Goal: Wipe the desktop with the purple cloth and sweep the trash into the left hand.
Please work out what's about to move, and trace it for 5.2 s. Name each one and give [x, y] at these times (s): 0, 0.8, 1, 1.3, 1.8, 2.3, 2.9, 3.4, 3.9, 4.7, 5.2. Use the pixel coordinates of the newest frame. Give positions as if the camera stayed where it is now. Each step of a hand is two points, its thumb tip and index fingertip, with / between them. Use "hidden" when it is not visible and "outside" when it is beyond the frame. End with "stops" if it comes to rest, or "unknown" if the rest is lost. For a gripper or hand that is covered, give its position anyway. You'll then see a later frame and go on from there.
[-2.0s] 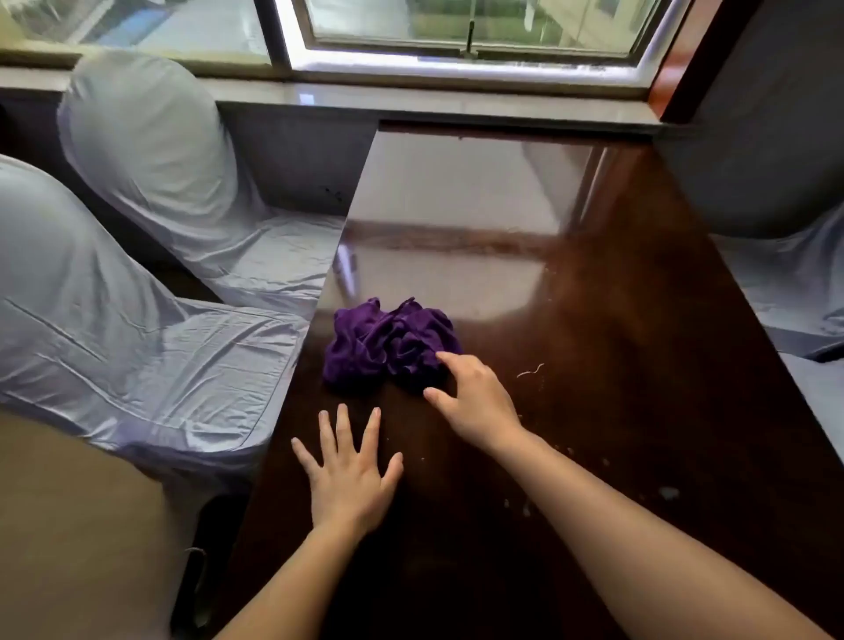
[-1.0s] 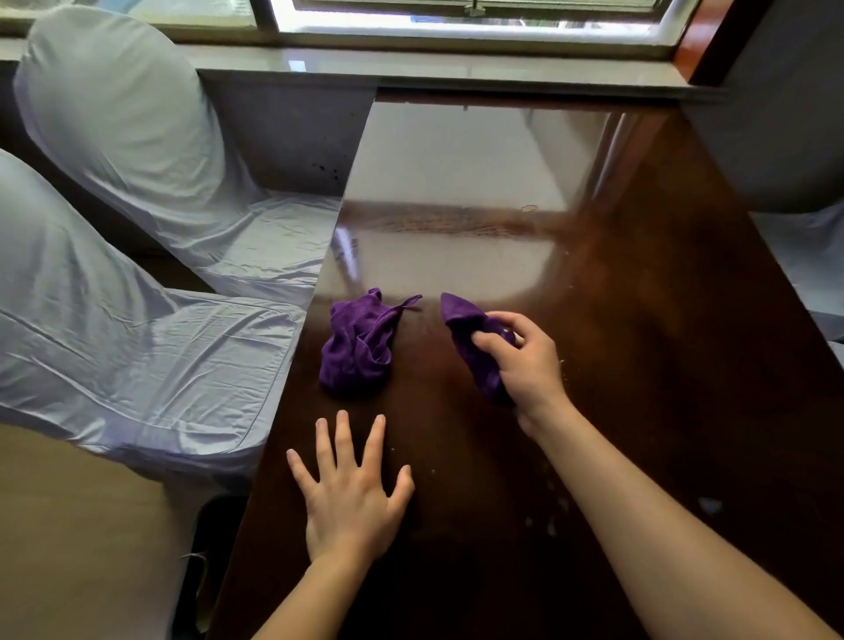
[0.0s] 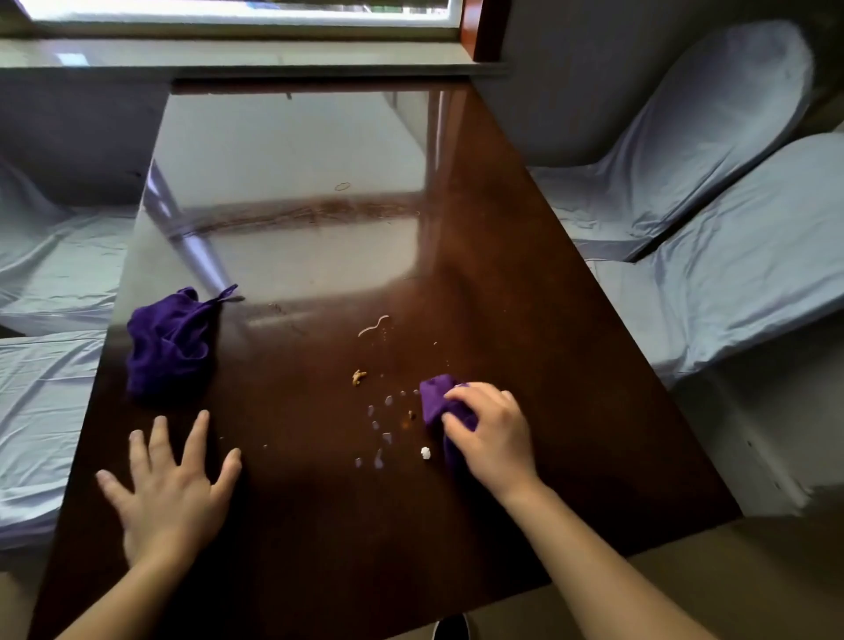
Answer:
purple cloth: [448, 412] [412, 364] [358, 365] [377, 408] [381, 429] [415, 420] [368, 405] [222, 439] [197, 405] [267, 468] [259, 584]
white and orange food scraps: [401, 420] [401, 420] [401, 420] [401, 420] [350, 432] [323, 451] [323, 451] [243, 508] [244, 494] stops
left hand: [234, 451]/[196, 415] [235, 452]/[197, 416] [233, 452]/[196, 415] [235, 453]/[198, 415] [233, 454]/[197, 417] [193, 455]/[185, 429] [188, 456]/[186, 434] [170, 455]/[176, 431] [157, 478]/[163, 448] [161, 477]/[166, 449] [131, 482]/[159, 447]
right hand: [447, 416]/[446, 398] [407, 350]/[406, 339] [361, 362]/[352, 346] [401, 401]/[386, 386] [377, 438]/[375, 419] [409, 408]/[413, 393] [377, 392]/[381, 376] [225, 455]/[228, 438] [211, 434]/[195, 419] [275, 479]/[276, 455] [266, 578]/[282, 571]

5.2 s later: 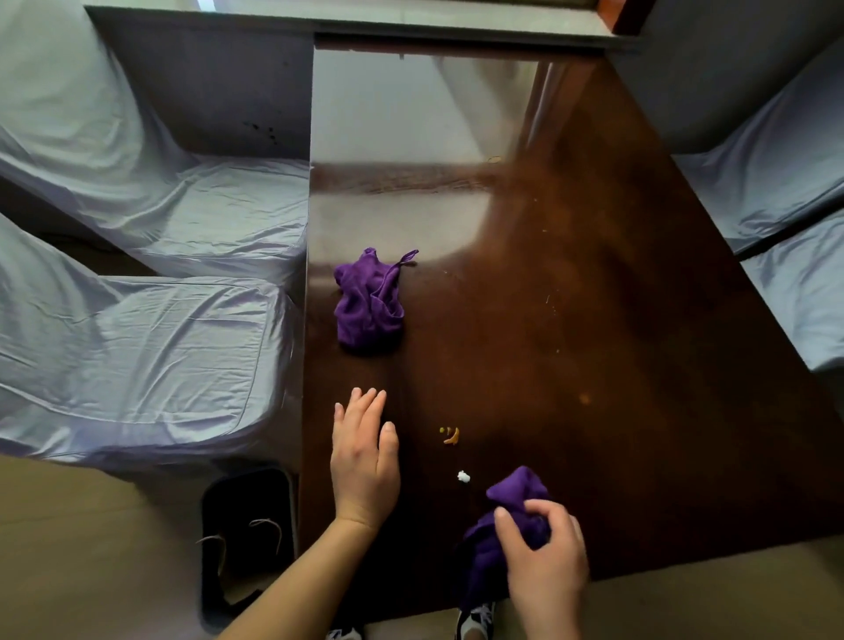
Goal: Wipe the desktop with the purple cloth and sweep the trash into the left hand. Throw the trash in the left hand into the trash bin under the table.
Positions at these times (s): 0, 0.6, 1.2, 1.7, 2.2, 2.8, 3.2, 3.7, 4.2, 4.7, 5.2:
purple cloth: [508, 521] [527, 441] [478, 426] [408, 431] [452, 439] [357, 451] [366, 439] [278, 488] [339, 442] [298, 485] [435, 437]
white and orange food scraps: [455, 449] [455, 449] [455, 449] [375, 442] [256, 486] [256, 486] [256, 486] [222, 498] [185, 511] [182, 514] [264, 442]
left hand: [384, 421]/[382, 394] [355, 419]/[357, 391] [284, 429]/[293, 404] [280, 429]/[298, 407] [269, 434]/[296, 414] [267, 436]/[297, 417] [270, 439]/[299, 420] [277, 439]/[295, 424] [273, 443]/[300, 425] [249, 459]/[276, 435] [293, 396]/[323, 377]
right hand: [494, 518]/[518, 513] [534, 428]/[543, 416] [484, 404]/[488, 395] [400, 426]/[406, 414] [457, 415]/[462, 406] [364, 424]/[374, 412] [366, 421]/[374, 410] [289, 457]/[288, 447] [335, 441]/[339, 428] [314, 475]/[308, 462] [440, 425]/[442, 416]

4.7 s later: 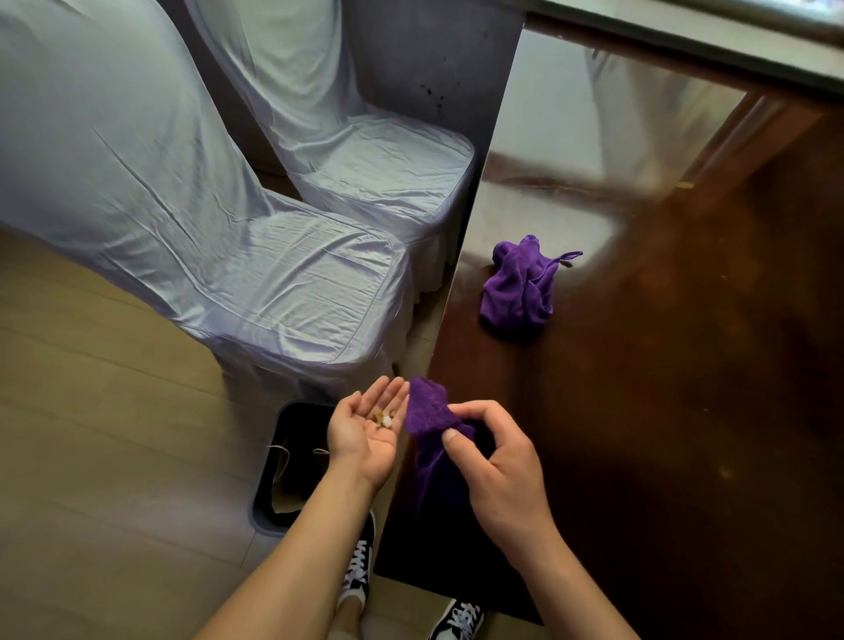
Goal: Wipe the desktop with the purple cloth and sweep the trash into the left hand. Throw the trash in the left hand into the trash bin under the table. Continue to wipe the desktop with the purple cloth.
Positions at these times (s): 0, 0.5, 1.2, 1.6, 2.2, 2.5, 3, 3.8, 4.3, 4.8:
purple cloth: [435, 435] [566, 445] [646, 398] [565, 381] [476, 372] [478, 372] [479, 374] [555, 394] [590, 293] [581, 299]
white and orange food scraps: [384, 418] [540, 382] [781, 276] [506, 304] [255, 399] [232, 422] hidden hidden hidden hidden
left hand: [367, 393]/[393, 381] [434, 350]/[463, 343] [548, 270]/[577, 268] [377, 313]/[408, 304] [241, 394]/[273, 386] [234, 416]/[266, 412] [238, 421]/[248, 423] [391, 353]/[409, 318] [510, 327]/[504, 281] [510, 320]/[490, 288]
right hand: [452, 433]/[450, 418] [580, 436]/[588, 427] [651, 395]/[661, 386] [560, 380]/[570, 369] [465, 386]/[476, 371] [465, 388]/[477, 371] [467, 385]/[478, 369] [560, 396]/[573, 370] [594, 283]/[606, 267] [495, 281]/[512, 250]

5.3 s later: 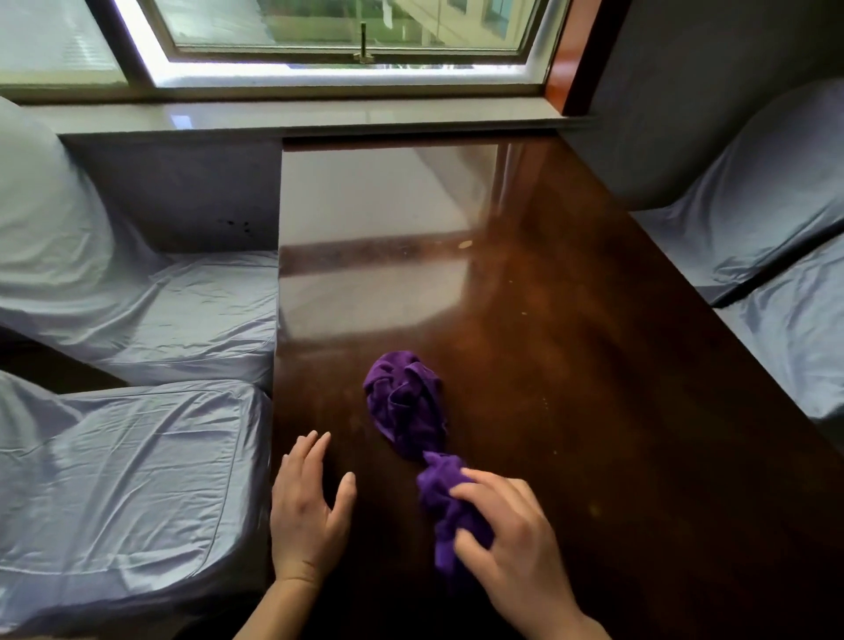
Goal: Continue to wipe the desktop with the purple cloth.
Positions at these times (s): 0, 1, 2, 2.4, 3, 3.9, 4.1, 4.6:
purple cloth with loop: [454, 512] [583, 498] [623, 456] [721, 421] [700, 373] [653, 405] [665, 347] [617, 354]
left hand: [348, 474]/[328, 440] [517, 481]/[494, 435] [510, 474]/[497, 428] [538, 439]/[505, 398] [540, 444]/[501, 402] [535, 442]/[501, 404] stops
right hand: [458, 532]/[450, 487] [584, 570]/[579, 510] [633, 505]/[622, 469] [704, 429]/[709, 412] [685, 378]/[682, 365] [664, 419]/[656, 404] [645, 345]/[643, 340] [620, 368]/[616, 356]

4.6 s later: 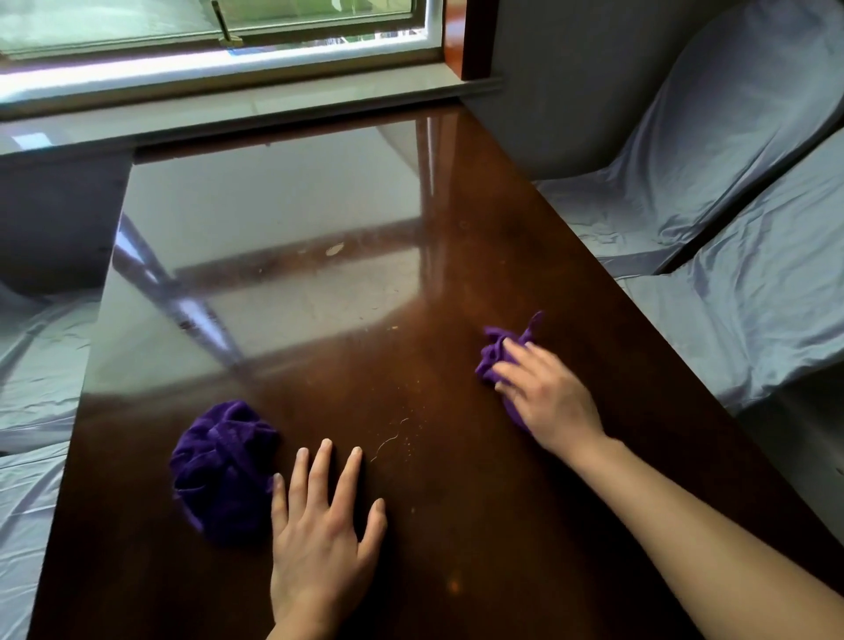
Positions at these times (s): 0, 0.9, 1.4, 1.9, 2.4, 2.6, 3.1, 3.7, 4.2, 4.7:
purple cloth with loop: [506, 366] [497, 373] [569, 348] [473, 318] [431, 437] [415, 370] [416, 424] [412, 416] [456, 374] [375, 472]
left hand: [381, 502]/[354, 448] [378, 506]/[356, 456] [377, 506]/[353, 454] [375, 502]/[351, 453] [369, 502]/[351, 455] [364, 499]/[347, 454] [358, 500]/[343, 459] [349, 498]/[342, 477] [352, 496]/[342, 473] [332, 496]/[327, 462]
right hand: [504, 385]/[500, 370] [488, 416]/[486, 395] [542, 369]/[547, 355] [444, 337]/[444, 330] [445, 467]/[430, 455] [404, 385]/[401, 375] [414, 440]/[408, 429] [424, 396]/[410, 392] [452, 394]/[460, 355] [395, 482]/[382, 445]

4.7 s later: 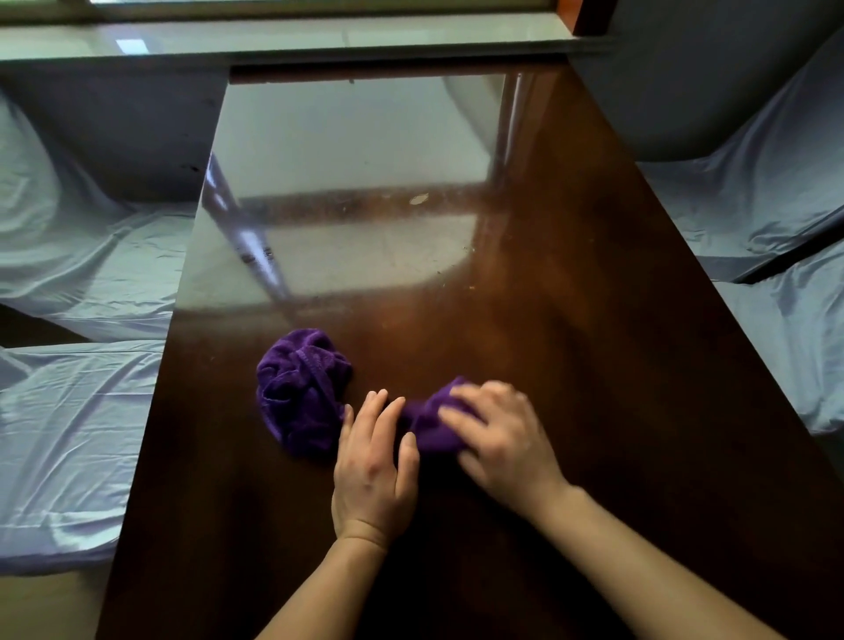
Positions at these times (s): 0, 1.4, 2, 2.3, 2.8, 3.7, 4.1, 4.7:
purple cloth with loop: [442, 420] [380, 467] [364, 431] [336, 525] [331, 575] [164, 396] [195, 334] [374, 426]
left hand: [406, 432]/[399, 401] [274, 487]/[271, 433] [207, 517]/[214, 461] [198, 553]/[206, 491] [190, 567]/[199, 505] [164, 555]/[161, 501] [175, 554]/[174, 504] [183, 561]/[192, 513]
right hand: [460, 432]/[451, 396] [394, 512]/[378, 462] [367, 480]/[364, 436] [366, 562]/[352, 510] [335, 625]/[327, 568] [193, 393]/[197, 380] [206, 328]/[206, 319] [388, 452]/[391, 413]

